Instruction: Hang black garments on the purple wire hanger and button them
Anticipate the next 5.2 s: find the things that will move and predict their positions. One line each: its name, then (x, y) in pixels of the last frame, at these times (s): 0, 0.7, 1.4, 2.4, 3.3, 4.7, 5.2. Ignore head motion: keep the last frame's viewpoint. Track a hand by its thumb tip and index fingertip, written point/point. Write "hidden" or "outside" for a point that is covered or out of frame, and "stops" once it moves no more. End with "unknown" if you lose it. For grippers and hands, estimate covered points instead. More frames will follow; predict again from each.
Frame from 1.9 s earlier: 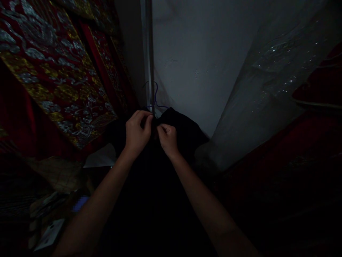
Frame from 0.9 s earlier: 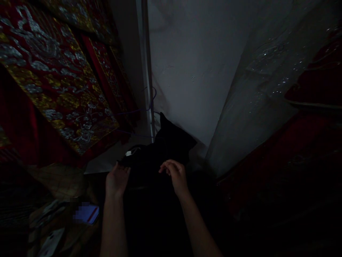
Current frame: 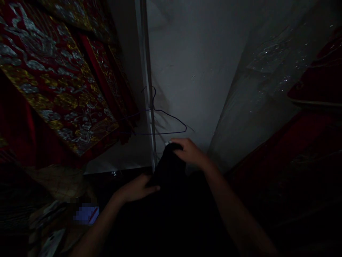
black garment: (167, 186) (146, 180) (151, 177) (155, 168) (151, 177) (158, 169) (152, 163)
purple wire hanger: (152, 120) (152, 120) (160, 122) (150, 115) (138, 124) hidden (150, 118)
left hand: (157, 185)/(160, 181) (126, 168)/(124, 166) (131, 133)/(137, 127) (133, 128)/(134, 123) (132, 128)/(141, 128) (147, 166)/(150, 162) (163, 168)/(161, 155)
right hand: (171, 151)/(167, 153) (164, 136)/(164, 140) (173, 147)/(166, 146) unknown

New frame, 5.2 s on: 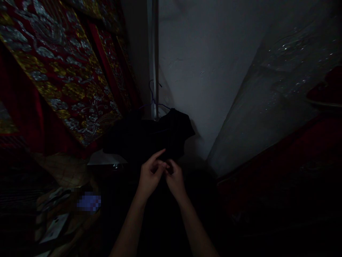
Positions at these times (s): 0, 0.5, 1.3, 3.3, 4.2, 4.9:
black garment: (155, 157) (159, 157) (159, 164) (134, 189) (174, 172) (157, 164)
left hand: (166, 163)/(165, 150) (161, 127)/(151, 124) (162, 119)/(152, 114) (122, 158)/(124, 158) (158, 175)/(159, 176) (123, 130)/(127, 127)
right hand: (161, 167)/(162, 168) (164, 163)/(166, 167) (163, 119)/(160, 114) (163, 166)/(162, 167) (178, 126)/(171, 118) (175, 127)/(178, 132)

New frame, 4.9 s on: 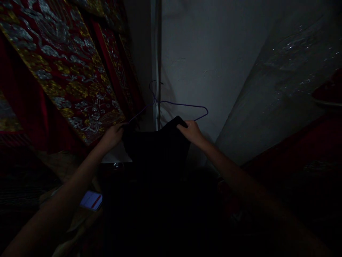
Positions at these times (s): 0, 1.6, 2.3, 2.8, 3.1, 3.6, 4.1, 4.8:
black garment: (158, 164) (158, 159) (147, 175) (147, 178) (155, 152) (156, 157) (156, 159) (157, 162)
purple wire hanger: (161, 114) (154, 105) (134, 134) (157, 131) (165, 104) (164, 112) stops
left hand: (124, 130)/(128, 127) (128, 116)/(129, 115) (145, 120)/(153, 132) (129, 136)/(142, 143) (136, 145)/(138, 143) (145, 161)/(147, 161) (145, 166)/(150, 166) (160, 183)/(161, 182)
right hand: (176, 127)/(179, 132) (209, 115)/(194, 117) (165, 159)/(163, 138) (175, 153)/(181, 127) (178, 126)/(183, 102) (167, 162)/(168, 158) (156, 180)/(155, 180) (159, 180)/(159, 189)

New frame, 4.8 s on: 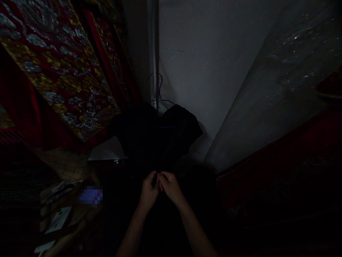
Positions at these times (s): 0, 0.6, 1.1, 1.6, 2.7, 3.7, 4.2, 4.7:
black garment: (156, 157) (159, 155) (159, 161) (150, 157) (159, 191) (161, 164) (163, 156) (159, 154)
purple wire hanger: (160, 109) (160, 109) (160, 109) (160, 109) (160, 109) (167, 111) (159, 105) (157, 103)
left hand: (159, 178)/(160, 177) (164, 165)/(165, 165) (157, 112)/(158, 111) (114, 144)/(114, 149) (157, 147)/(159, 144) (134, 126)/(133, 124) (128, 111)/(130, 111) (139, 117)/(137, 110)
right hand: (158, 175)/(158, 183) (166, 106)/(164, 114) (164, 120)/(165, 128) (167, 152)/(166, 159) (158, 156)/(154, 153) (182, 126)/(188, 133) (205, 111)/(203, 113) unknown

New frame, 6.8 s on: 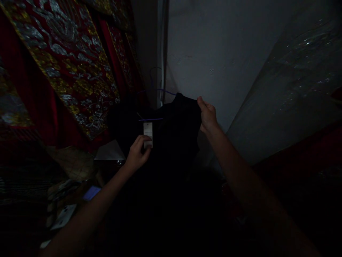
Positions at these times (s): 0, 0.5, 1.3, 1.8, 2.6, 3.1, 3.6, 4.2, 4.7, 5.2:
black garment: (163, 157) (168, 162) (161, 154) (167, 162) (163, 163) (151, 155) (155, 162) (156, 163) (150, 161) (171, 192)
purple wire hanger: (159, 102) (164, 115) stops
left hand: (150, 146)/(153, 142) (158, 161)/(158, 144) (162, 175)/(170, 170) (160, 175)/(158, 169) (158, 136)/(159, 126) (137, 102)/(139, 105) (153, 119)/(154, 120) (158, 121)/(159, 122) unknown
right hand: (198, 97)/(192, 104) (211, 114)/(205, 118) (165, 172)/(163, 176) (160, 173)/(159, 180) (165, 115)/(165, 123) (162, 138)/(160, 142) (158, 117)/(159, 125) (161, 120)/(163, 127) (164, 150)/(164, 155) (174, 160)/(171, 157)

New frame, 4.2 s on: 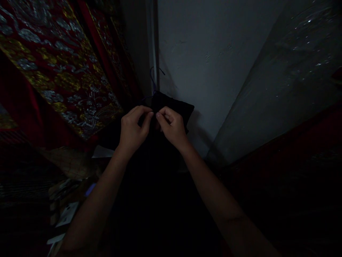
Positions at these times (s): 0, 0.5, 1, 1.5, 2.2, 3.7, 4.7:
black garment: (152, 157) (148, 155) (170, 184) (172, 170) (169, 168) (162, 159) (162, 154)
purple wire hanger: (153, 93) (153, 93) (153, 93) (153, 93) (153, 93) (167, 107) (161, 105)
right hand: (156, 113)/(158, 120) (161, 143)/(162, 148) (172, 153)/(169, 150) (169, 131)/(168, 134) (176, 115)/(171, 116) (178, 121)/(184, 130) (203, 108)/(202, 112)

